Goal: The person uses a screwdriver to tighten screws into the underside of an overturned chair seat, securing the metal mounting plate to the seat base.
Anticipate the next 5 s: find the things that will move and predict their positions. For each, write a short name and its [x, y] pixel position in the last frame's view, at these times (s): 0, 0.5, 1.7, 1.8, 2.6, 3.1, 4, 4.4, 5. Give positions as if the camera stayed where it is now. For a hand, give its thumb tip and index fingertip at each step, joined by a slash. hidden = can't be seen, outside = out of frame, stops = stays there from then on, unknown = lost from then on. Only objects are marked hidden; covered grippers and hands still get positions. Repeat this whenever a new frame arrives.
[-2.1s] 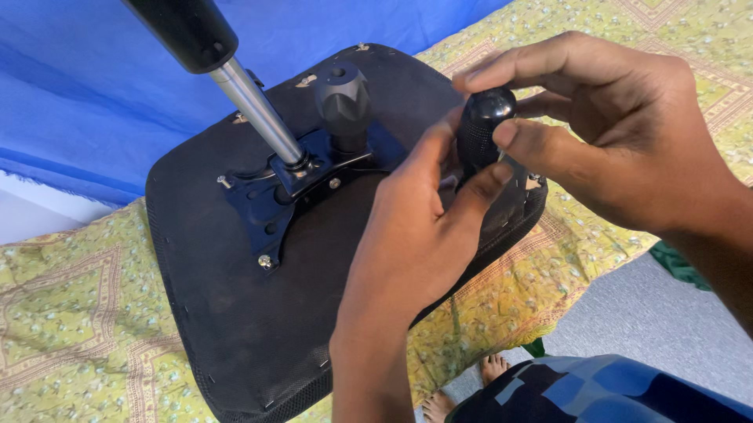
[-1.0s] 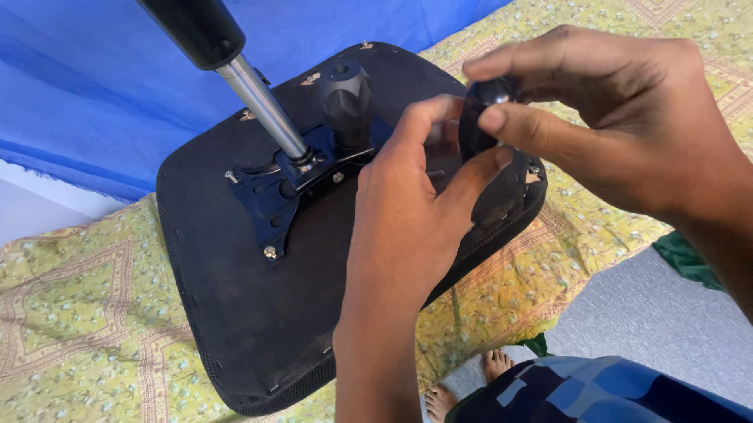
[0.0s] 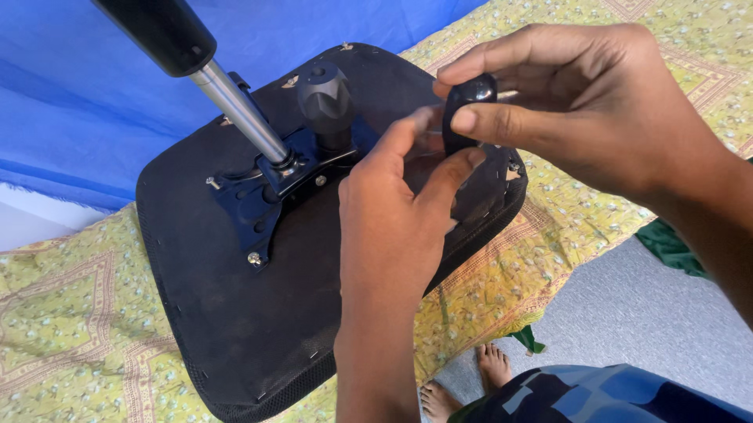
black-handled screwdriver: [465, 120] [473, 125] [459, 122] [459, 120] [455, 116] [449, 119] stops
left hand: [477, 146]/[446, 107] [503, 151]/[448, 156] [477, 139]/[459, 119] [477, 138]/[450, 118] [467, 135]/[442, 128] [470, 137]/[427, 100] [453, 134]/[428, 95] [457, 134]/[430, 83] [460, 140]/[427, 101]
right hand: [472, 122]/[453, 86] [475, 116]/[465, 84] [482, 106]/[456, 78] [482, 109]/[456, 76] [462, 122]/[446, 76] [440, 117]/[435, 79] [468, 92]/[438, 71] [471, 92]/[441, 71] [456, 109]/[439, 62]

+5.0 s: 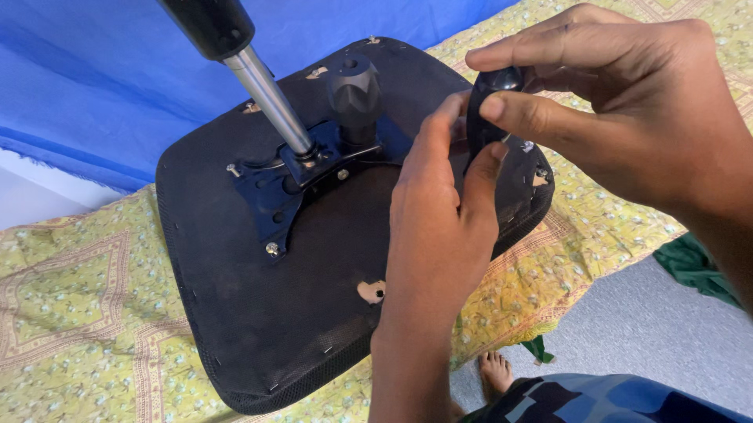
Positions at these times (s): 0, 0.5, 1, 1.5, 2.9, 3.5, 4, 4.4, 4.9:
black-handled screwdriver: [488, 120] [491, 131] [487, 132] [471, 133] [501, 132] [495, 141] [490, 129] [493, 127] [490, 139]
left hand: [498, 142]/[464, 100] [518, 151]/[475, 118] [511, 156]/[468, 135] [509, 149]/[471, 144] [519, 146]/[487, 119] [527, 163]/[471, 141] [511, 156]/[458, 97] [509, 156]/[474, 116] [522, 160]/[485, 131]
right hand: [498, 110]/[484, 60] [494, 132]/[490, 80] [486, 143]/[472, 96] [495, 143]/[474, 72] [512, 130]/[498, 93] [499, 124]/[490, 102] [509, 113]/[490, 80] [516, 113]/[495, 77] [509, 127]/[491, 88]

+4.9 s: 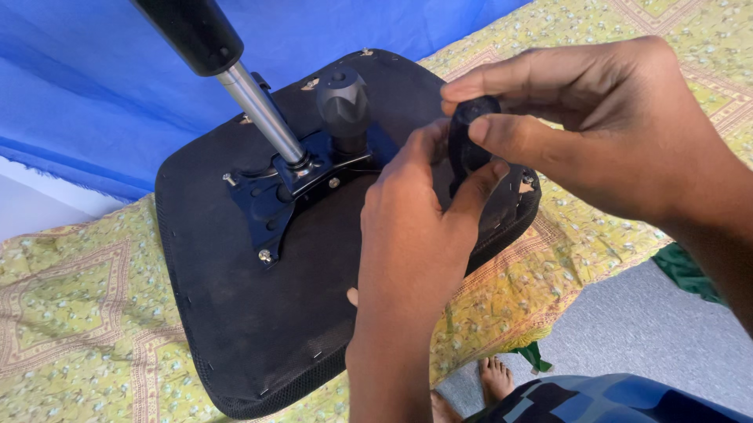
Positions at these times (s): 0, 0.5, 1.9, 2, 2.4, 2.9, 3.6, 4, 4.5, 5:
black-handled screwdriver: [469, 142] [481, 138] [481, 130] [475, 132] [460, 150] [461, 140] [467, 135] [470, 136] [462, 147] [472, 146]
left hand: [499, 161]/[465, 134] [501, 159]/[465, 125] [505, 146]/[465, 131] [496, 158]/[463, 140] [485, 171]/[450, 162] [484, 159]/[454, 141] [463, 164]/[457, 132] [493, 161]/[459, 139] [491, 168]/[468, 157] [480, 183]/[453, 166]
right hand: [485, 130]/[469, 94] [481, 139]/[472, 85] [489, 142]/[492, 85] [491, 139]/[480, 82] [454, 152]/[442, 117] [461, 134]/[444, 104] [471, 131]/[455, 94] [481, 141]/[464, 91] [481, 145]/[455, 95] [484, 142]/[458, 103]

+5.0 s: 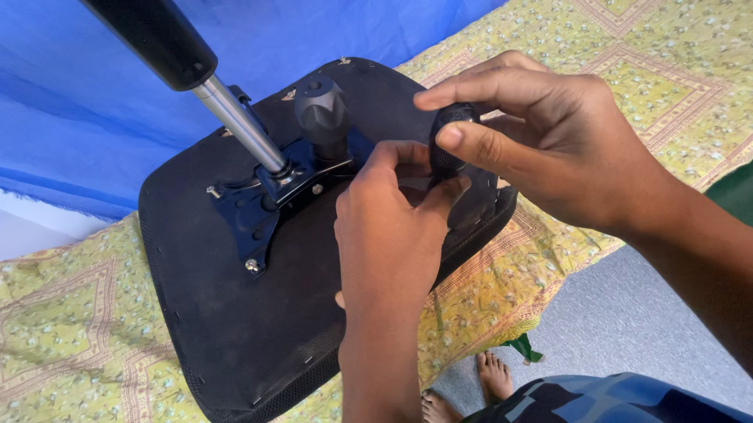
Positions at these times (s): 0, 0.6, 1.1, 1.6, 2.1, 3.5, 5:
black-handled screwdriver: [448, 147] [452, 140] [445, 135] [438, 134] [439, 136] [460, 128] [457, 121]
left hand: [459, 182]/[432, 167] [480, 170]/[439, 162] [480, 152]/[454, 129] [465, 150]/[444, 141] [466, 155]/[435, 146] [480, 143]/[439, 95] [461, 128]/[430, 113]
right hand: [458, 143]/[432, 106] [447, 131]/[429, 92] [466, 115]/[423, 96] [465, 143]/[435, 85] [452, 155]/[429, 95] [464, 132]/[463, 78] [461, 132]/[454, 78]

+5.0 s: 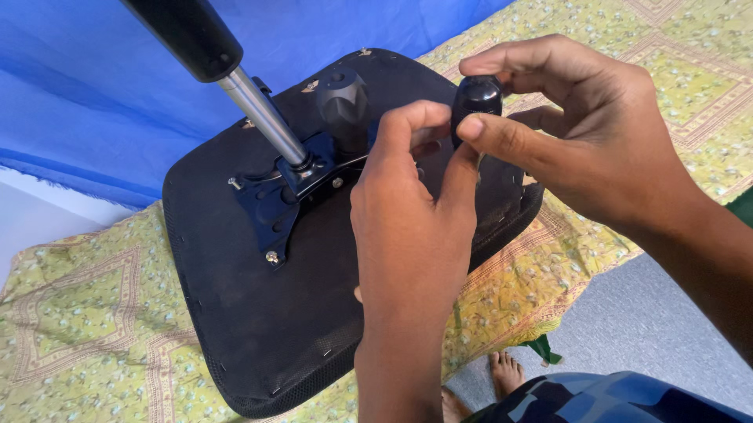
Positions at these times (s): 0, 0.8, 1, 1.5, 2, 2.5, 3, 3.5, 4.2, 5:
black-handled screwdriver: [473, 120] [474, 131] [469, 132] [471, 134] [473, 133] [469, 147] [466, 138] [470, 135] [468, 134] [464, 131]
left hand: [477, 128]/[445, 112] [490, 142]/[445, 102] [490, 139]/[445, 96] [484, 149]/[448, 118] [486, 150]/[457, 120] [490, 158]/[451, 118] [482, 156]/[450, 127] [486, 157]/[454, 131] [482, 156]/[449, 132] [477, 155]/[449, 139]
right hand: [478, 132]/[471, 75] [482, 122]/[468, 85] [486, 118]/[470, 86] [491, 120]/[469, 95] [485, 133]/[471, 85] [464, 153]/[448, 111] [471, 152]/[455, 96] [478, 131]/[463, 89] [459, 134]/[458, 101] [472, 148]/[464, 88]

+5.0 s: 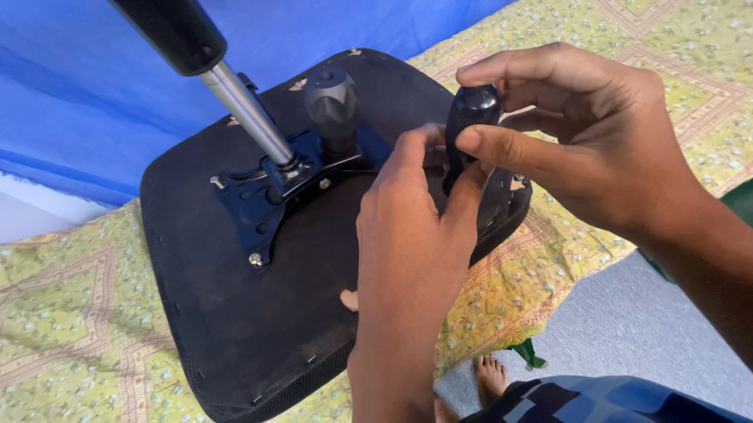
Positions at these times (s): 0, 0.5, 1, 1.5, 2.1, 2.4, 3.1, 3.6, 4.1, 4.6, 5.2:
black-handled screwdriver: [469, 133] [471, 142] [469, 137] [465, 136] [475, 148] [474, 144] [468, 143] [467, 153] [477, 144] [477, 142] [475, 133]
left hand: [482, 158]/[453, 140] [488, 166]/[451, 137] [481, 160]/[449, 137] [483, 159]/[447, 134] [507, 157]/[475, 129] [495, 159]/[455, 131] [488, 162]/[461, 147] [489, 170]/[457, 148] [491, 176]/[454, 141] [488, 171]/[449, 154] [497, 149]/[447, 90]
right hand: [477, 150]/[471, 89] [475, 146]/[471, 108] [487, 135]/[469, 91] [486, 138]/[469, 93] [492, 145]/[465, 108] [472, 151]/[460, 108] [475, 150]/[461, 105] [467, 144]/[453, 111] [515, 123]/[464, 115] [484, 145]/[492, 91] [484, 130]/[492, 76]

